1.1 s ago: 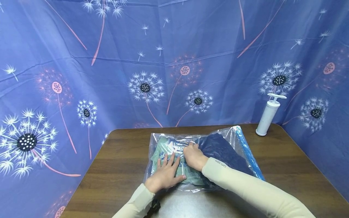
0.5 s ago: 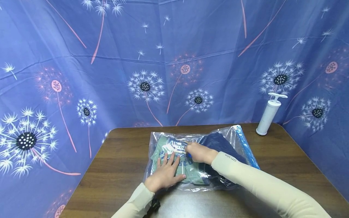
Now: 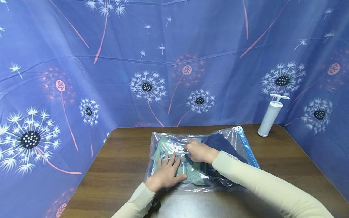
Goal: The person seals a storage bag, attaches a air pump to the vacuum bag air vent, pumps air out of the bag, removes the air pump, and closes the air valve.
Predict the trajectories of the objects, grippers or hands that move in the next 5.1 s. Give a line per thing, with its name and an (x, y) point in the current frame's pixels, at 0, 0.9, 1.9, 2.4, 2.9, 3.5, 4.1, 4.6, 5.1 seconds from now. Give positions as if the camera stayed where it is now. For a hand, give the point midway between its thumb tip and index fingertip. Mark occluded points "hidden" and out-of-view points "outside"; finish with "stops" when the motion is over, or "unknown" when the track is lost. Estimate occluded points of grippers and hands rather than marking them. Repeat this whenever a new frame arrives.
round blue valve cap: hidden hidden hidden hidden (191, 154) (211, 148) (273, 159) (284, 166) (295, 173)
right hand: (191, 155) (195, 155) (192, 155) (194, 156) (195, 156) (215, 149) (275, 161) unknown

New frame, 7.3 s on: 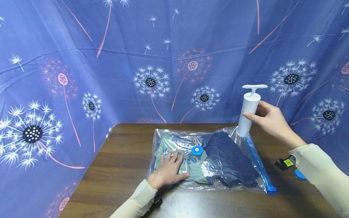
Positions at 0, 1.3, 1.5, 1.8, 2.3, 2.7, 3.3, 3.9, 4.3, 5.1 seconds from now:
white hand air pump: (248, 113) (194, 133) stops
right hand: (251, 109) (193, 130) (194, 130) (193, 129) (193, 133) (192, 133) (193, 132) (193, 128) (194, 124) (192, 128)

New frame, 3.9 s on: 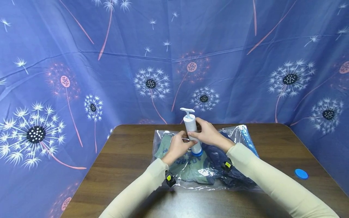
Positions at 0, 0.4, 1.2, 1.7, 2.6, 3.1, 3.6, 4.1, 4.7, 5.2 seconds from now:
right hand: (192, 128) (194, 124) (191, 128) (193, 130) (198, 129) (200, 123) (198, 127) (198, 127) (198, 126) (198, 123)

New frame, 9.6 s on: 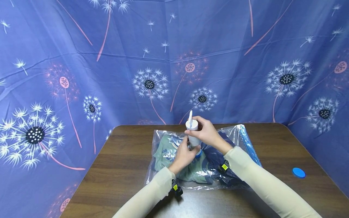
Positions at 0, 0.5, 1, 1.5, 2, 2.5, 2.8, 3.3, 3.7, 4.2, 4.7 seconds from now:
left hand: (200, 142) (200, 142) (199, 143) (199, 145) (199, 142) (200, 143) (200, 144) (193, 152) (190, 156) (189, 160) (188, 163)
right hand: (190, 127) (191, 126) (190, 130) (191, 129) (191, 130) (192, 129) (193, 130) (193, 131) (193, 132) (194, 134) (195, 134)

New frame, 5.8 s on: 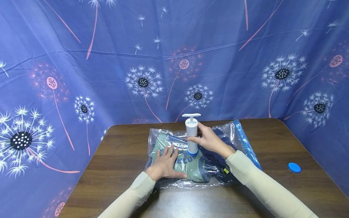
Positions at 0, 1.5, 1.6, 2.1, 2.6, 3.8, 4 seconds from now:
right hand: (192, 132) (192, 133) (192, 133) (195, 126) (192, 117) (192, 114) (191, 109)

